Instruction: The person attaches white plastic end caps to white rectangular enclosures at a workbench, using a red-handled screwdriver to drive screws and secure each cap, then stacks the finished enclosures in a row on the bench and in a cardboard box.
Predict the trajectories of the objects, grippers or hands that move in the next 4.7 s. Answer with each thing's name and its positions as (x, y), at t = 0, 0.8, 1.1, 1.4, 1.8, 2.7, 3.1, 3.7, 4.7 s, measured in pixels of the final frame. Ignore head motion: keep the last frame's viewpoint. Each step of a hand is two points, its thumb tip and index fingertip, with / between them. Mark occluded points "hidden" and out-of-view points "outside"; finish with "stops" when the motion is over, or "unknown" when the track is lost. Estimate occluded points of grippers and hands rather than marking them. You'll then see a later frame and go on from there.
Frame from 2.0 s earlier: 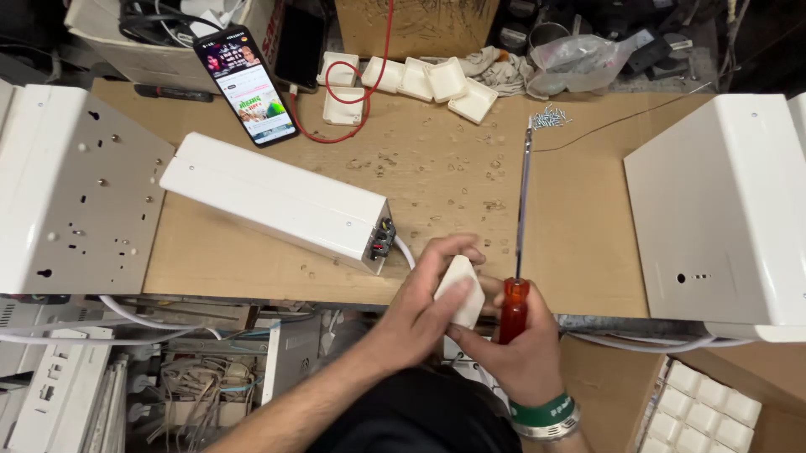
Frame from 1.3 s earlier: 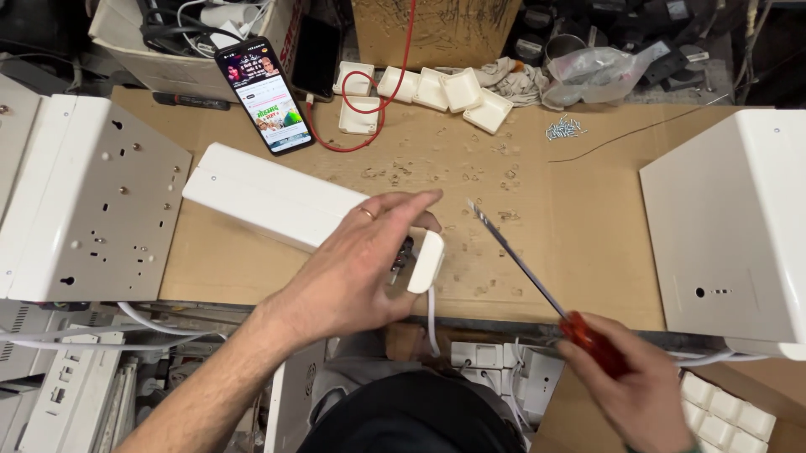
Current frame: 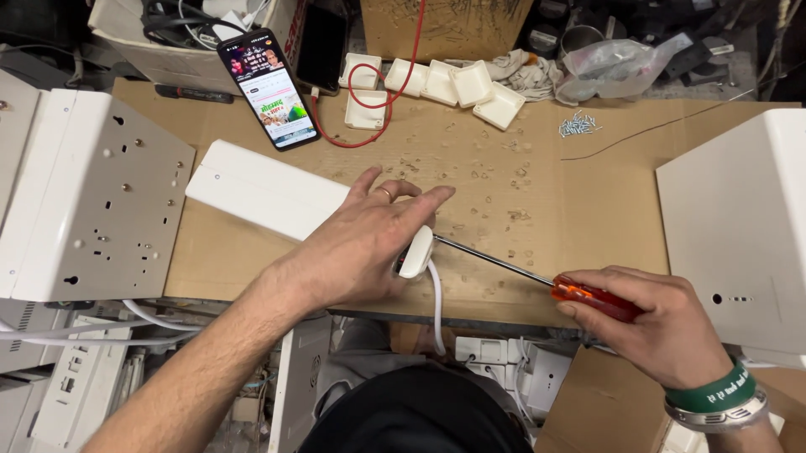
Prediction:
left hand: (406, 273)/(448, 184) (408, 276)/(443, 194) stops
right hand: (569, 310)/(569, 276) (564, 317)/(561, 309) (575, 298)/(575, 310) (559, 298)/(564, 277) (556, 298)/(561, 268) (544, 296)/(557, 279) (546, 309)/(551, 299) (555, 296)/(552, 308) (566, 297)/(558, 299)

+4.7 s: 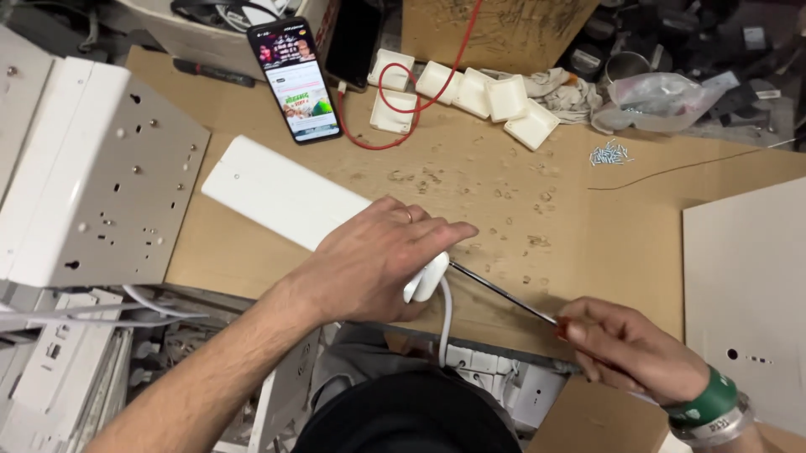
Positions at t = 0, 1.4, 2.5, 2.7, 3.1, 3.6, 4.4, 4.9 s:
red-handled screwdriver: (542, 316) (640, 344) (576, 418) (592, 445) (581, 426) (527, 408) (501, 425) (505, 437)
white rectangular enclosure with cable: (309, 215) (449, 279) (475, 241) stops
white plastic end cap: (431, 277) (538, 367) (544, 321) stops
left hand: (425, 298)/(468, 224) (463, 358)/(557, 298) (597, 133)/(602, 131) (598, 132)/(603, 131) (611, 156)/(615, 155) (450, 316)/(458, 317) (444, 319)/(455, 327) (448, 333)/(459, 341)
right hand: (579, 332)/(568, 331) (626, 390)/(616, 385) (554, 438)/(560, 444) outside outside outside/(525, 450) outside outside

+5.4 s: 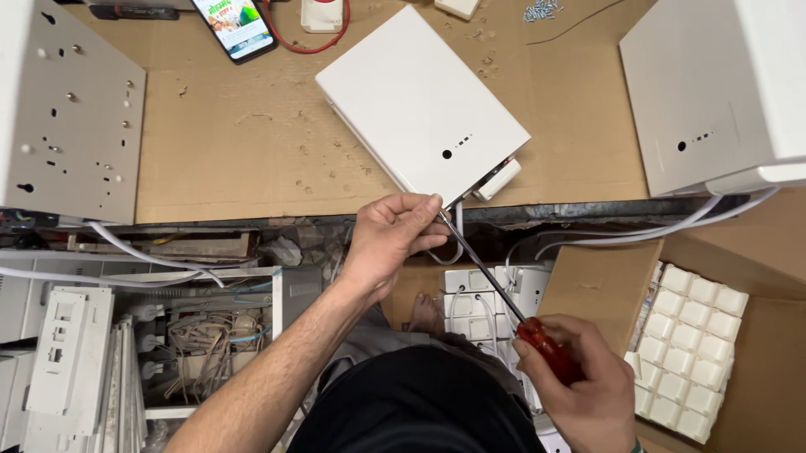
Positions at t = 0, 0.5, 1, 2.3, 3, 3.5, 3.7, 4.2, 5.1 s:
red-handled screwdriver: (508, 299) (549, 295) (548, 285) (546, 260) (543, 274) (546, 272) (552, 256) stops
small silver screw: (438, 208) (496, 206) (487, 204) (485, 191) hidden hidden hidden hidden hidden
left hand: (432, 202)/(439, 210) (463, 207)/(492, 219) (470, 203)/(491, 211) (485, 212)/(501, 223) (459, 51)/(420, 17) (458, 53)/(425, 48) (457, 54)/(422, 64) (446, 50)/(429, 76) (457, 57)/(417, 83)
right hand: (521, 347)/(541, 318) (563, 335)/(563, 319) (563, 324)/(570, 309) (564, 296)/(578, 280) (572, 297)/(567, 298) (571, 300)/(558, 306) (570, 286)/(575, 272) (573, 281)/(569, 282) (580, 277)/(570, 288)

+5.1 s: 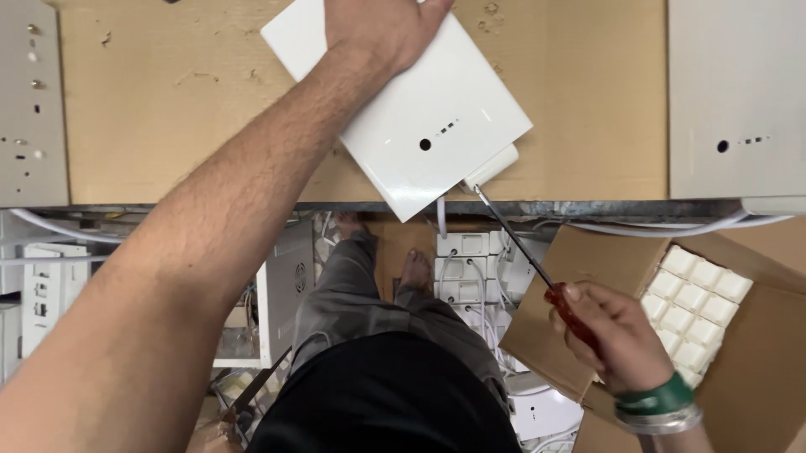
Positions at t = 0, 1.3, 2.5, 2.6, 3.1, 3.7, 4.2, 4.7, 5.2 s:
left hand: outside/(405, 26) outside outside outside outside outside outside stops
right hand: (572, 296)/(558, 304) (576, 291)/(561, 311) (576, 305)/(556, 334) (565, 314)/(559, 315) (563, 305)/(570, 291) (573, 295)/(555, 297) (567, 298)/(566, 297) (559, 299)/(563, 283) (571, 290)/(568, 292)

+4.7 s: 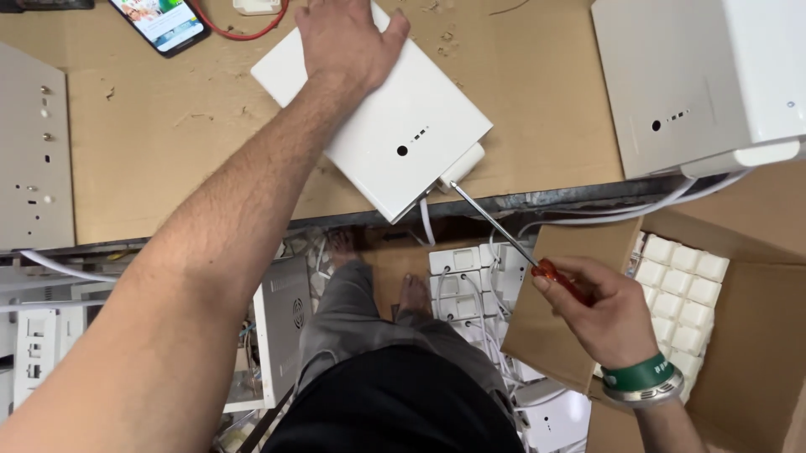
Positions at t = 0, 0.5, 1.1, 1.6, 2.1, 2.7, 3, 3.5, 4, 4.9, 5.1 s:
red-handled screwdriver: (524, 254) (528, 252) (527, 257) (529, 264) (499, 132) (486, 153) (494, 201) (531, 251) (538, 243) (532, 241) (533, 247)
white rectangular enclosure with cable: (371, 102) (371, 102) (371, 102) (371, 102) (370, 91) (299, 42) (335, 87) (348, 91) (353, 89) (347, 94) (346, 94)
white plastic end cap: (462, 165) (462, 165) (462, 165) (462, 165) (455, 151) (409, 154) (424, 167) stops
left hand: (406, 21)/(368, 2) (405, 17)/(369, 1) (409, 22)/outside (398, 17)/outside outside outside outside outside outside outside outside
right hand: (544, 284)/(546, 269) (553, 275)/(552, 278) (548, 278)/(548, 273) (537, 297)/(534, 301) (457, 161)/(466, 177) (408, 191)/(446, 185) (489, 253)/(509, 224) (556, 303)/(568, 271) (562, 288)/(577, 254) (555, 284)/(555, 273) (561, 271)/(551, 272)

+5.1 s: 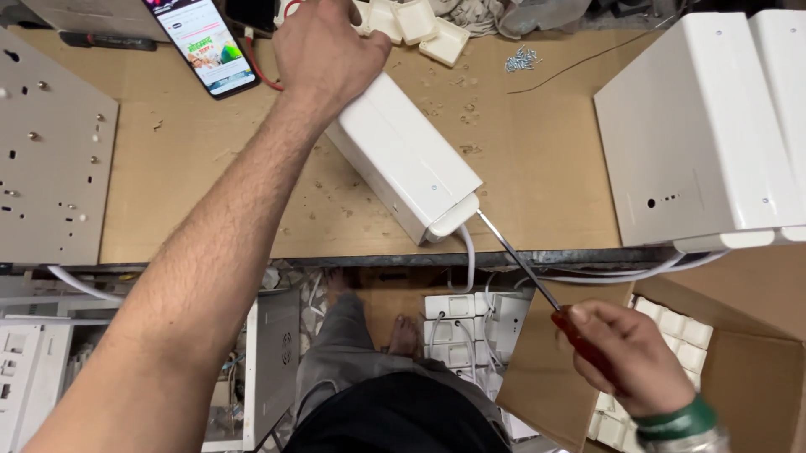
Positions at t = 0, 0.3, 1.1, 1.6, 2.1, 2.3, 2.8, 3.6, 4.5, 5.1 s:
right hand: (575, 318)/(565, 319) (582, 327)/(578, 307) (573, 322)/(569, 315) (578, 318)/(570, 320) (571, 325)/(565, 317) (577, 320)/(562, 323) (570, 324)/(568, 314) (574, 313)/(562, 319) (569, 330)/(565, 315) (573, 317)/(562, 323)

